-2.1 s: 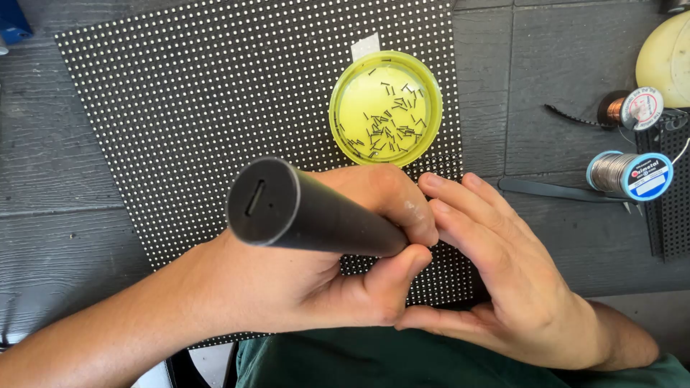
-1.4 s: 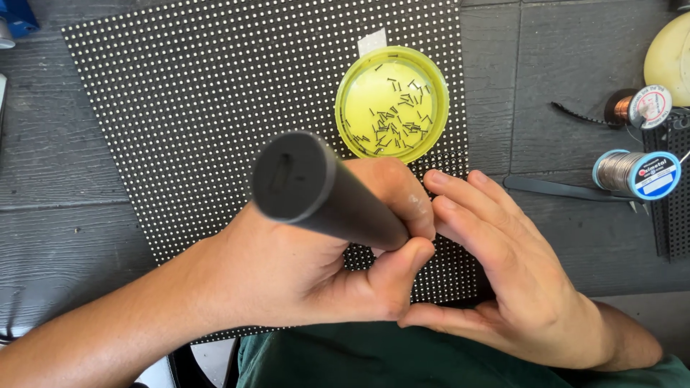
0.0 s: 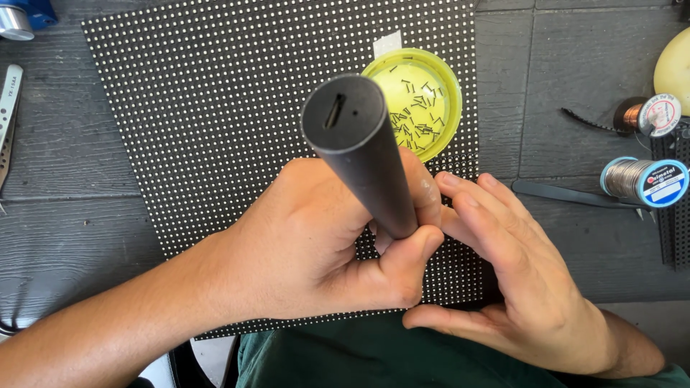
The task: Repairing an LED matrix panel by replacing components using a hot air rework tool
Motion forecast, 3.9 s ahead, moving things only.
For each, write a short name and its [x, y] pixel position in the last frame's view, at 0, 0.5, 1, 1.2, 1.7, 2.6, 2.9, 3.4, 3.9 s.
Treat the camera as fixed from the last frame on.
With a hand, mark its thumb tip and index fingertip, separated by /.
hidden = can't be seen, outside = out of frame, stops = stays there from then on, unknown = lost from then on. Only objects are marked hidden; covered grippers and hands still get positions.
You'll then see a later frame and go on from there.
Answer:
dark grey electric screwdriver: [377, 178] [373, 160] [371, 182] [365, 189] [359, 213] [364, 216] [362, 216] [370, 222] [387, 241]
left hand: [430, 237]/[418, 235] [429, 234]/[411, 223] [436, 235]/[418, 234] [437, 231]/[431, 232] [455, 247]/[448, 239] [459, 253]/[450, 243] [459, 253]/[452, 245] [452, 273]/[457, 258] [442, 302]/[433, 309]
right hand: [409, 322]/[465, 200] [406, 324]/[469, 202] [416, 350]/[502, 190] [419, 339]/[515, 180] [419, 322]/[518, 176] [418, 299]/[526, 169] [416, 298]/[520, 173] [418, 324]/[503, 200] outside

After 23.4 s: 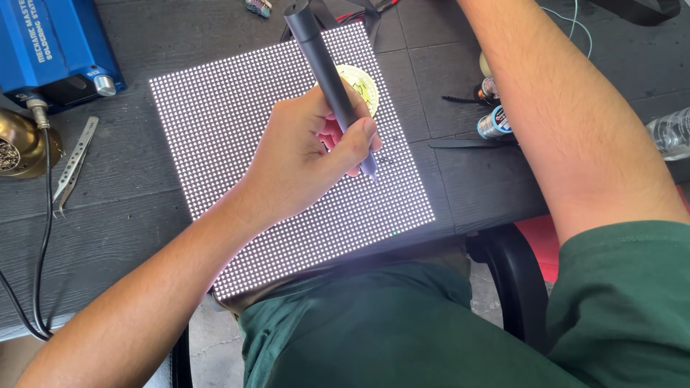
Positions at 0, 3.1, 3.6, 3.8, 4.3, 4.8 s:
dark grey electric screwdriver: [334, 93] [318, 79] [287, 46] [282, 55] [288, 51] [291, 50]
yellow lid holding tiny screws: [349, 93] [349, 93] [349, 93] [370, 106] [377, 103] [444, 66]
left hand: [373, 127]/[373, 134] [360, 100]/[360, 109] [317, 43]/[323, 74] [314, 41]/[311, 72] [320, 50]/[317, 73] [323, 50]/[313, 70]

